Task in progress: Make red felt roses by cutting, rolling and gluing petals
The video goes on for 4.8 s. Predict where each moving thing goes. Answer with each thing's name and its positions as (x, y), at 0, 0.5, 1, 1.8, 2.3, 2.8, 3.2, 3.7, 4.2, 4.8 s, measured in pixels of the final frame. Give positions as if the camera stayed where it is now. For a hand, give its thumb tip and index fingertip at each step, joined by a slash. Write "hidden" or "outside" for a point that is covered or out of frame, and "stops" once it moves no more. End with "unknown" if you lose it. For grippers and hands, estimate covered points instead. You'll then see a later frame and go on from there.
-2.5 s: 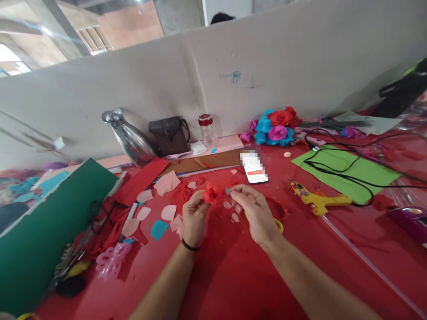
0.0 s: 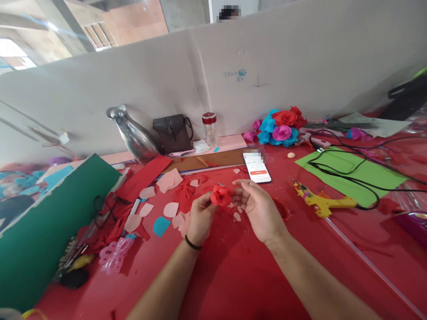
red felt rose on a stick: (221, 196) (213, 188) (210, 184) (219, 192) (222, 197) (221, 197) (222, 197) (222, 195) (220, 197) (226, 202)
left hand: (226, 201)/(223, 202) (221, 196)/(218, 195) (217, 195)/(213, 195) (227, 206)/(222, 202) (229, 208)/(228, 207) (226, 204)/(226, 200) (219, 200)/(222, 199) (222, 201)/(222, 201) (224, 201)/(224, 202) (228, 204)/(226, 209)
right hand: (242, 184)/(236, 185) (231, 196)/(230, 194) (227, 195)/(225, 193) (223, 199)/(222, 198) (221, 204)/(221, 203) (222, 205)/(220, 202) (234, 192)/(228, 189) (228, 197)/(232, 184) (231, 199)/(233, 184) (239, 185)/(232, 187)

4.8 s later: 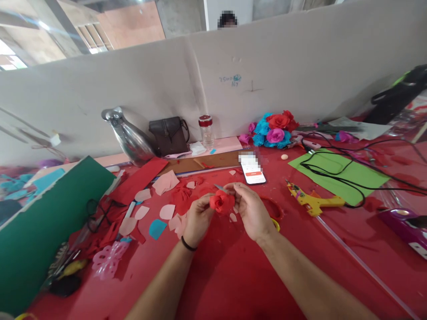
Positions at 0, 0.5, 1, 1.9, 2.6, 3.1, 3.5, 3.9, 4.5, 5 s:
red felt rose on a stick: (222, 203) (219, 198) (211, 193) (213, 196) (216, 200) (220, 203) (222, 203) (224, 203) (224, 204) (219, 198)
left hand: (224, 205)/(222, 210) (226, 205)/(224, 204) (220, 200)/(217, 197) (219, 200)/(216, 201) (213, 203)/(215, 200) (222, 203)/(224, 204) (227, 206)/(227, 206) (228, 207)/(228, 208) (228, 207)/(229, 207) (225, 205)/(224, 204)
right hand: (235, 186)/(228, 188) (243, 184)/(240, 183) (219, 199)/(219, 202) (220, 203)/(222, 207) (229, 192)/(226, 195) (224, 193)/(226, 199) (229, 190)/(231, 196) (227, 191)/(228, 199) (228, 193)/(231, 201) (229, 188)/(231, 196)

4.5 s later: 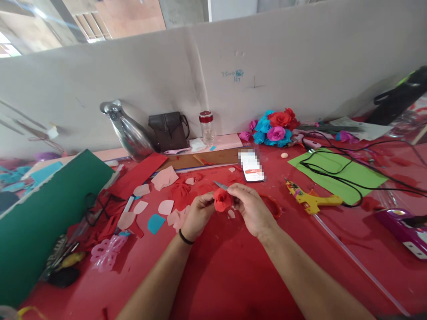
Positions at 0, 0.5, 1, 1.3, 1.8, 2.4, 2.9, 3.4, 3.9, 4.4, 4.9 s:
red felt rose on a stick: (223, 200) (218, 194) (217, 187) (208, 182) (205, 182) (211, 186) (217, 201) (174, 182) (133, 180) (138, 197) (128, 197)
red felt petal: hidden hidden hidden hidden hidden hidden hidden hidden hidden (197, 186) (192, 226)
left hand: (227, 204)/(228, 204) (223, 202)/(222, 201) (221, 198)/(219, 199) (217, 195)/(215, 195) (212, 192)/(211, 194) (216, 195)/(215, 196) (219, 201)/(216, 207) (186, 185)/(184, 183) (148, 184)/(141, 189) (152, 205)/(143, 208) (146, 210)/(136, 212)
right hand: (227, 189)/(230, 197) (228, 185)/(230, 192) (227, 186)/(230, 185) (225, 192)/(225, 190) (219, 197)/(220, 196) (216, 199)/(214, 202) (226, 200)/(217, 201) (228, 196)/(223, 196) (215, 201)/(212, 202) (200, 189)/(196, 189) (190, 232)/(191, 228)

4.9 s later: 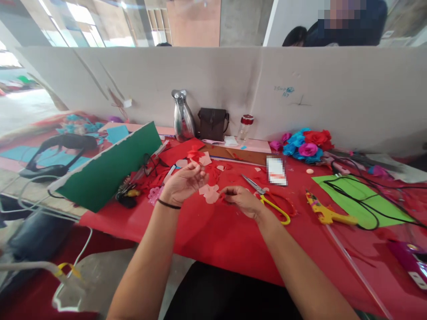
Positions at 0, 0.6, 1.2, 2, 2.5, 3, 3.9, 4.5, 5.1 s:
red felt rose on a stick: (193, 156) (230, 175) (235, 181) (236, 187) (236, 187) (238, 189) (234, 183) (241, 169) (245, 178)
red felt petal: (223, 195) (249, 194) (237, 195) (238, 204) (237, 204) (239, 205) (236, 200) (243, 184) (253, 183)
yellow hot glue gun: (326, 214) (326, 214) (325, 211) (267, 215) (264, 210) (265, 210) (277, 218) (309, 192) (323, 201)
left hand: (201, 169)/(196, 168) (247, 195)/(241, 187) (242, 199)/(233, 195) (235, 202)/(232, 198) (235, 202)/(231, 198) (234, 205)/(235, 200) (235, 200)/(234, 198) (246, 181)/(241, 175) (244, 187)/(246, 176)
right hand: (222, 198)/(221, 197) (246, 196)/(248, 189) (346, 222)/(331, 205) (259, 222)/(267, 227) (257, 217)/(270, 230) (258, 215)/(270, 230) (273, 223)/(276, 221) (301, 194)/(290, 186) (253, 188)/(247, 190)

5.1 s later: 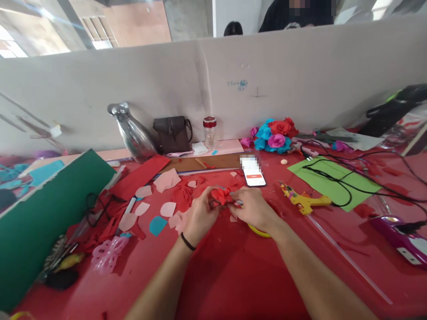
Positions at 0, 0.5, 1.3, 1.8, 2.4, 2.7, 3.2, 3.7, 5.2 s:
red felt rose on a stick: (220, 196) (206, 184) (213, 188) (216, 188) (216, 189) (216, 189) (215, 189) (217, 191) (213, 189)
red felt petal: (230, 199) (231, 188) (229, 187) (228, 188) (225, 191) hidden hidden hidden hidden
left hand: (221, 206)/(220, 192) (213, 190)/(210, 195) (222, 196)/(217, 197) (221, 197)/(219, 197) (217, 198)/(216, 198) (215, 197)/(215, 199) (213, 198)/(214, 200) (215, 199)/(216, 200) (217, 197)/(217, 197)
right hand: (231, 205)/(226, 209) (235, 184)/(235, 190) (233, 183)/(233, 189) (232, 184)/(230, 190) (229, 186)/(225, 191) (229, 187)/(224, 191) (226, 195)/(222, 192) (221, 195)/(222, 192) (225, 196)/(228, 191)

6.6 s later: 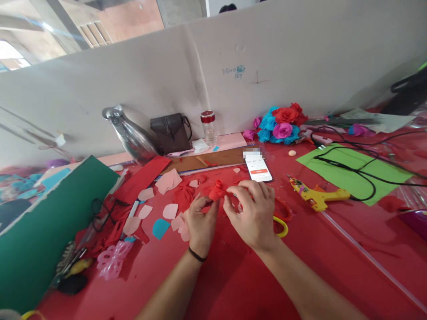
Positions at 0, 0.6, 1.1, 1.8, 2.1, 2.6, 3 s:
red felt rose on a stick: (216, 190) (219, 191) (211, 190) (219, 195) (221, 197) (222, 197) (211, 191)
left hand: (217, 200)/(218, 202) (218, 201)/(219, 204) (216, 197)/(214, 198) (223, 202)/(223, 200) (225, 204)/(224, 201) (227, 205)/(227, 204) (223, 202)/(219, 200)
right hand: (231, 195)/(230, 194) (235, 193)/(230, 193) (228, 196)/(226, 194) (224, 200)/(226, 199) stops

